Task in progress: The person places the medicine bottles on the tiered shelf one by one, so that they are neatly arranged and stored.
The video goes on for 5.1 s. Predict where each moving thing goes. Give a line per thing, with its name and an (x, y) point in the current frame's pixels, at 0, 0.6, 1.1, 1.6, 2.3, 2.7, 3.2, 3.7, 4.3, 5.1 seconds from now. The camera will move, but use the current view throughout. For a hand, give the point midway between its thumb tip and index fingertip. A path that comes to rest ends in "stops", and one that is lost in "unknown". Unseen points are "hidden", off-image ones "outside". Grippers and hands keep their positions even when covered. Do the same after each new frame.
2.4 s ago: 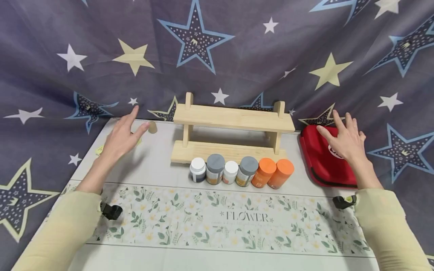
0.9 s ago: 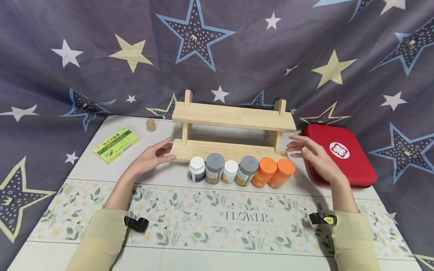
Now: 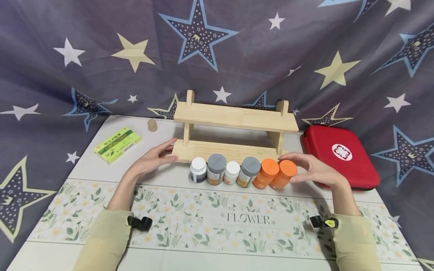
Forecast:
tall orange bottle: (284, 174) (284, 174) (293, 168) (298, 151) (281, 127) (264, 110) (235, 101) (218, 94) (212, 97) (210, 97)
right hand: (280, 169) (279, 171) (288, 164) (294, 147) (279, 120) (260, 103) (230, 92) (214, 85) (206, 89) (203, 90)

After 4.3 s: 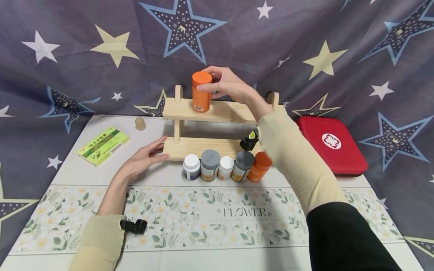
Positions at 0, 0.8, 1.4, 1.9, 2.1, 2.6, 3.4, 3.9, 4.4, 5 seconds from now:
shorter orange bottle: (259, 167) (259, 167) (259, 167) (259, 167) (259, 167) (259, 167) (259, 167) (261, 167) (261, 167) (268, 159)
right hand: (194, 83) (192, 85) (200, 84) (232, 95) (242, 106) (255, 128) (258, 156) (256, 163) (257, 163) (264, 154)

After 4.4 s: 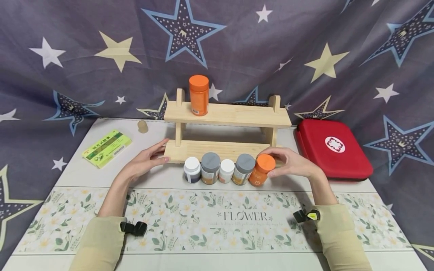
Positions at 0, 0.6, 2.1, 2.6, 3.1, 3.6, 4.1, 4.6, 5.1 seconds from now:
shorter orange bottle: (262, 169) (268, 162) (244, 98) (233, 93) (231, 98) stops
right hand: (258, 166) (265, 156) (240, 89) (229, 84) (225, 89) (226, 91) (226, 90) (228, 92) (244, 99)

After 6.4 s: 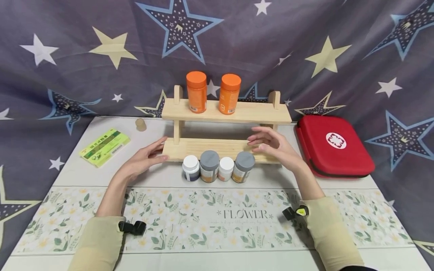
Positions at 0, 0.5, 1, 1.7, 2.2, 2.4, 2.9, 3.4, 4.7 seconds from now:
gray-capped bottle with yellow label: (243, 167) (243, 167) (243, 166) (244, 167) (248, 165) (250, 163) (257, 154) (269, 138) (268, 95)
right hand: (250, 139) (244, 152) (237, 163) (238, 165) (243, 161) (246, 159) (254, 149) (267, 131) (265, 86)

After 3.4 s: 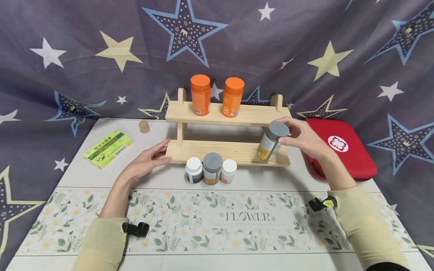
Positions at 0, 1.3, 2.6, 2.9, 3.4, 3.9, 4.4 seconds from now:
gray-capped bottle with yellow label: (272, 141) (270, 98) (265, 99) stops
right hand: (270, 133) (268, 89) (262, 92) (261, 92) (262, 93) (273, 102) (274, 118)

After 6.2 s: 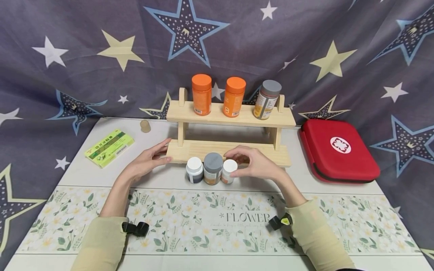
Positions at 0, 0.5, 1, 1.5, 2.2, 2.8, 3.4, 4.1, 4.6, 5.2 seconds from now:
small white bottle with orange label: (229, 172) (229, 172) (233, 170) (246, 159) (264, 148) (270, 145) (272, 147) stops
right hand: (223, 166) (222, 169) (228, 165) (242, 154) (260, 142) (265, 139) (267, 140) (269, 140) (268, 140) (273, 135)

